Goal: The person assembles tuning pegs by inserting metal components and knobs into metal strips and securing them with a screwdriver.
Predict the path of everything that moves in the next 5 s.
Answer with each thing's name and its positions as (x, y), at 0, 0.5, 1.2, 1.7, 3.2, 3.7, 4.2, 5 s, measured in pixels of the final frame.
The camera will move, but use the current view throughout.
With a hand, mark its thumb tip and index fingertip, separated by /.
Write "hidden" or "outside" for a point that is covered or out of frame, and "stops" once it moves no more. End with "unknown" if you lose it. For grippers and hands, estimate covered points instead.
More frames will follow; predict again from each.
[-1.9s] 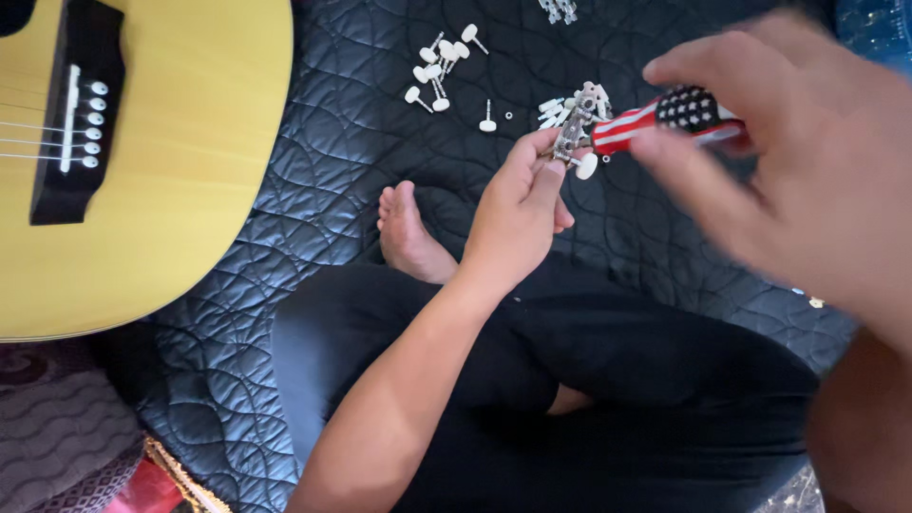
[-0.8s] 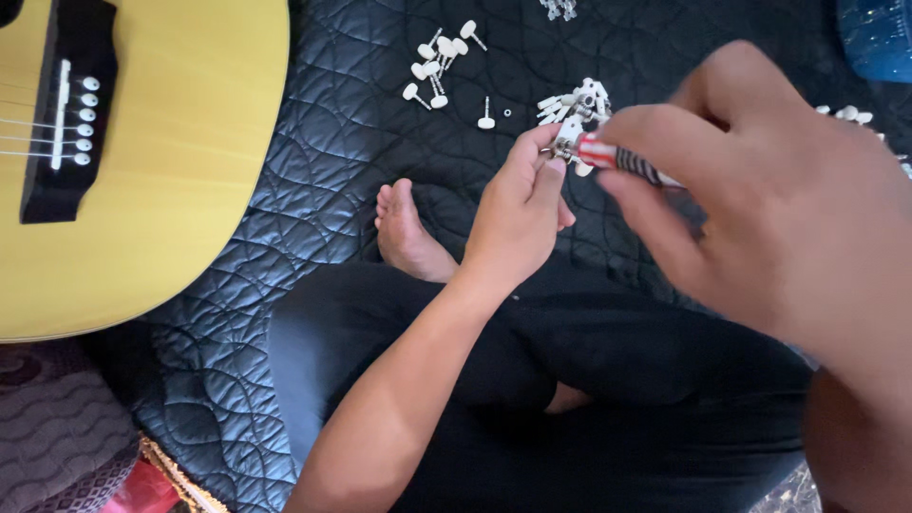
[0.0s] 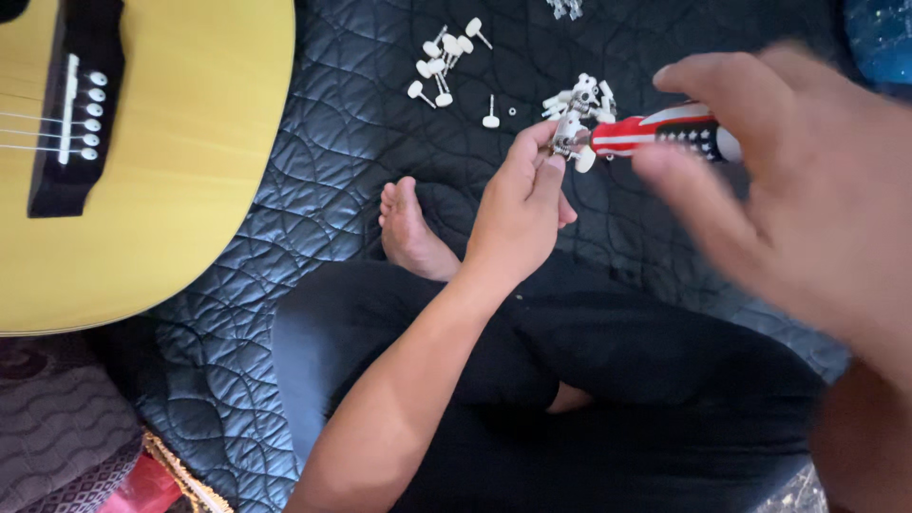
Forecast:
flag-patterned screwdriver: (650, 135) (635, 154) (644, 149) (651, 139) (633, 145) (631, 158) (637, 149) (651, 154)
right hand: (648, 149)/(673, 90) (653, 188)/(642, 107) (660, 178)/(658, 112) (651, 166)/(672, 92) (644, 163)/(645, 106) (631, 181)/(654, 124) (633, 177)/(676, 127) (660, 156)/(679, 125)

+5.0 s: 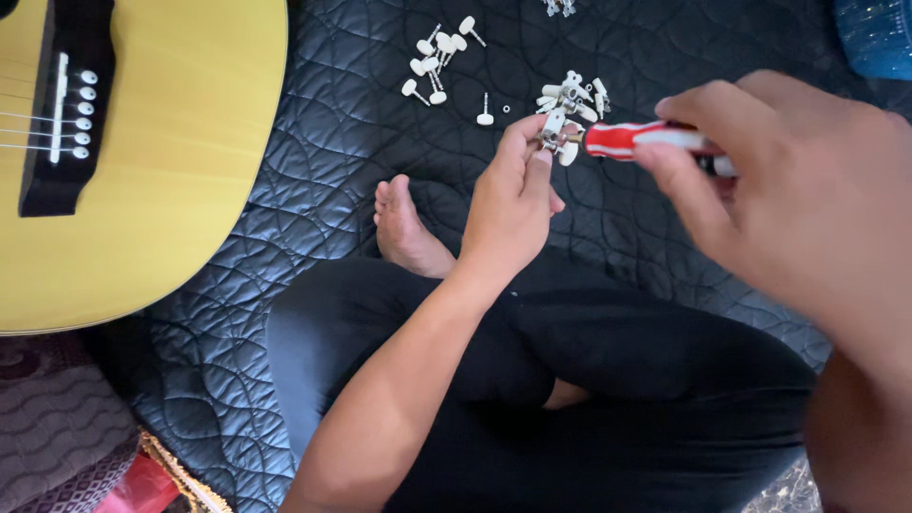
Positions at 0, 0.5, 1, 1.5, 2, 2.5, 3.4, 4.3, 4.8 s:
flag-patterned screwdriver: (638, 143) (591, 154) (570, 176) (563, 178) (569, 173) (600, 175) (576, 210) (585, 236) (585, 236)
metal tuner strip: (560, 115) (558, 117) (537, 128) (540, 134) (540, 134) (542, 121) (537, 103) (523, 81) (448, 43)
left hand: (540, 154)/(553, 122) (545, 158)/(553, 122) (522, 163)/(526, 133) (528, 171)/(534, 143) (526, 168)/(531, 139) (535, 147)/(533, 120) (524, 140)/(541, 111) (511, 126)/(519, 84) (453, 91)/(443, 71)
right hand: (648, 144)/(666, 113) (609, 178)/(628, 164) (572, 189)/(588, 169) (568, 187)/(590, 183) (564, 181)/(587, 177) (589, 187)/(602, 166) (575, 225)/(586, 205) (670, 188)/(612, 190) (501, 140)/(500, 119)

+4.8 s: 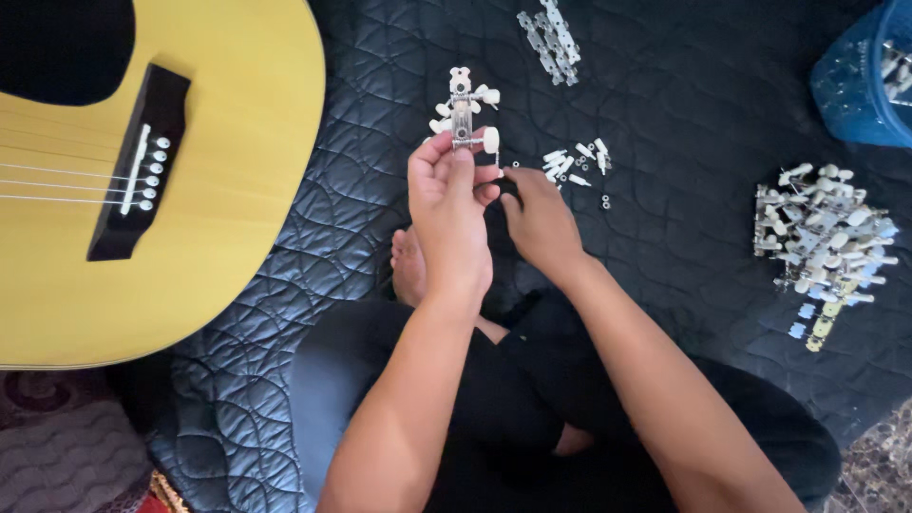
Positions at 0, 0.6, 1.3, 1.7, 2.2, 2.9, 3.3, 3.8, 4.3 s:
metal tuner strip: (462, 117) (507, 123) (632, 169) (647, 176) (660, 183) (646, 188) (633, 181) (561, 148) (555, 137)
white tuning knob with shaft: (499, 170) (544, 202) (639, 229) (631, 238) (635, 244) (623, 248) (610, 235) (559, 210) (555, 203)
left hand: (465, 157)/(456, 139) (507, 164)/(512, 151) (597, 225)/(619, 199) (614, 231)/(637, 206) (613, 238)/(636, 217) (595, 239)/(623, 213) (597, 236)/(623, 208) (542, 192)/(560, 183) (531, 183)/(550, 172)
right hand: (506, 194)/(505, 175) (546, 213)/(541, 199) (627, 240)/(643, 222) (621, 248)/(637, 229) (624, 252)/(636, 229) (622, 249)/(614, 236) (620, 246)/(605, 235) (638, 211)/(638, 197) (550, 230)/(548, 209)

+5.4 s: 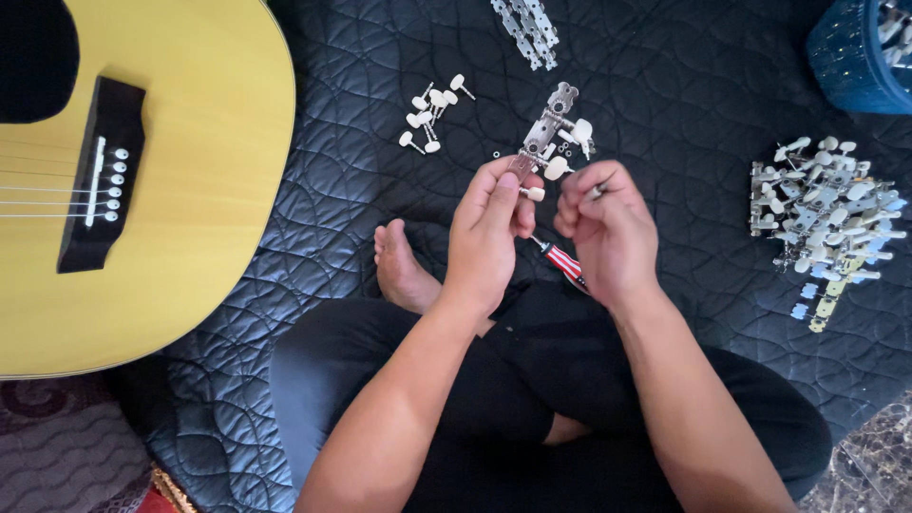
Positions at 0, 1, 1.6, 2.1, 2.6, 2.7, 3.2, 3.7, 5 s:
metal tuner strip: (543, 134) (578, 128) (568, 129) (578, 133) (573, 131) (573, 132) (579, 138) (581, 143) (571, 143)
white tuning knob with shaft: (532, 192) (577, 194) (567, 199) (576, 205) (576, 202) (576, 202) (581, 209) stops
white tuner post: (596, 192) (615, 214) (622, 205) (592, 195) (567, 186) (565, 189) hidden hidden hidden
left hand: (509, 174)/(533, 162) (547, 206)/(544, 177) (538, 204)/(536, 178) (553, 209)/(548, 179) (551, 206)/(547, 173) (551, 206)/(545, 170) (557, 211)/(554, 177) (561, 217)/(562, 183) (559, 223)/(562, 185)
right hand: (578, 198)/(580, 179) (580, 200)/(577, 203) (611, 205)/(600, 184) (575, 180)/(576, 166) (579, 186)/(570, 171) (576, 189)/(568, 174) (574, 191)/(571, 179) (577, 201)/(576, 184) (579, 190)/(568, 189)

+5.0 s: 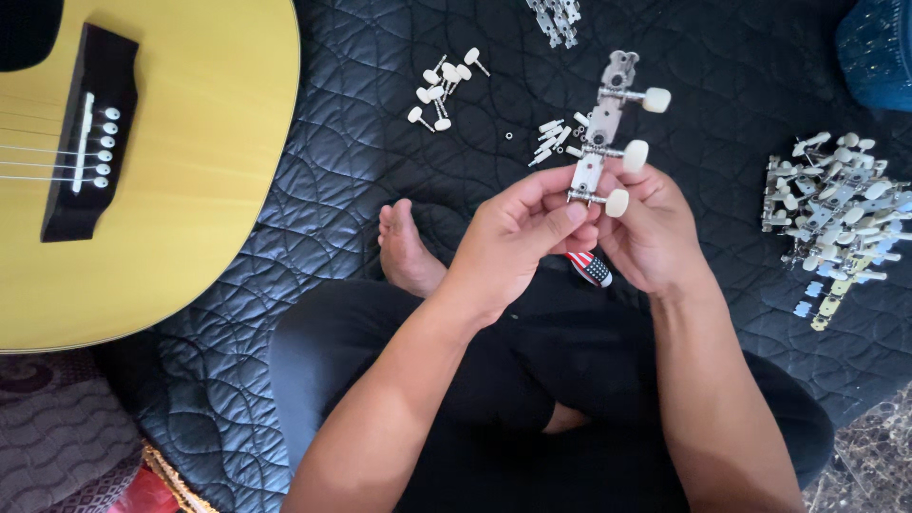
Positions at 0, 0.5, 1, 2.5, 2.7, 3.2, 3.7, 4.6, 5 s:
metal tuner strip: (603, 125) (583, 127) (620, 139) (562, 106) (562, 107) (569, 110) (573, 112) (599, 127) (607, 130)
white tuning knob with shaft: (613, 202) (604, 196) (605, 208) (573, 174) (573, 174) (577, 176) (579, 178) hidden hidden
small metal gear: hidden hidden hidden (601, 179) (598, 180) (626, 147) (636, 173) (571, 180) (574, 182)
left hand: (585, 210)/(588, 170) (581, 206)/(590, 169) (580, 210)/(590, 172) (544, 182)/(549, 146) (546, 183)/(550, 147) (547, 183)/(554, 147) (551, 187)/(559, 151) (568, 198)/(578, 164) (570, 202)/(581, 164)
right hand: (602, 176)/(590, 175) (593, 181)/(587, 166) (584, 185)/(586, 176) (604, 184)/(608, 178) (601, 186)/(604, 181) (625, 151)/(631, 136) (633, 187)/(640, 160) (593, 188)/(581, 184) (596, 184)/(585, 171)

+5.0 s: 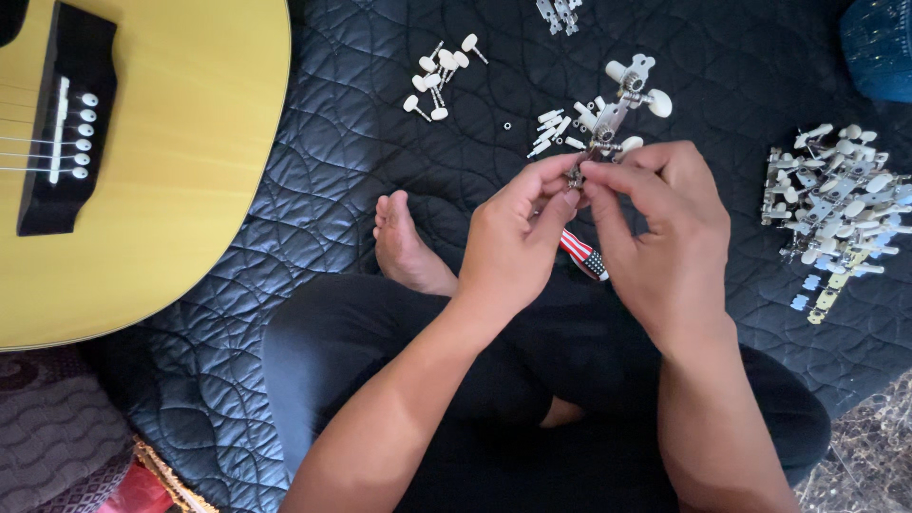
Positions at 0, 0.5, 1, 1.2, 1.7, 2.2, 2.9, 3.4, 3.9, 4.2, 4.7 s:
metal tuner strip: (610, 121) (615, 121) (635, 141) (635, 140) (630, 134) (635, 140) (630, 137) (628, 138) (622, 139) stops
white tuning knob with shaft: hidden (612, 181) hidden hidden hidden hidden hidden hidden hidden (593, 207) hidden
right hand: (598, 177)/(588, 163) (593, 180)/(659, 140) (595, 193)/(595, 139) (593, 193)/(598, 135) (592, 194)/(601, 154) (591, 198)/(596, 178) (586, 195)/(595, 181) (581, 188)/(606, 193) (574, 195)/(613, 181) (593, 187)/(598, 180) (577, 201)/(605, 173)

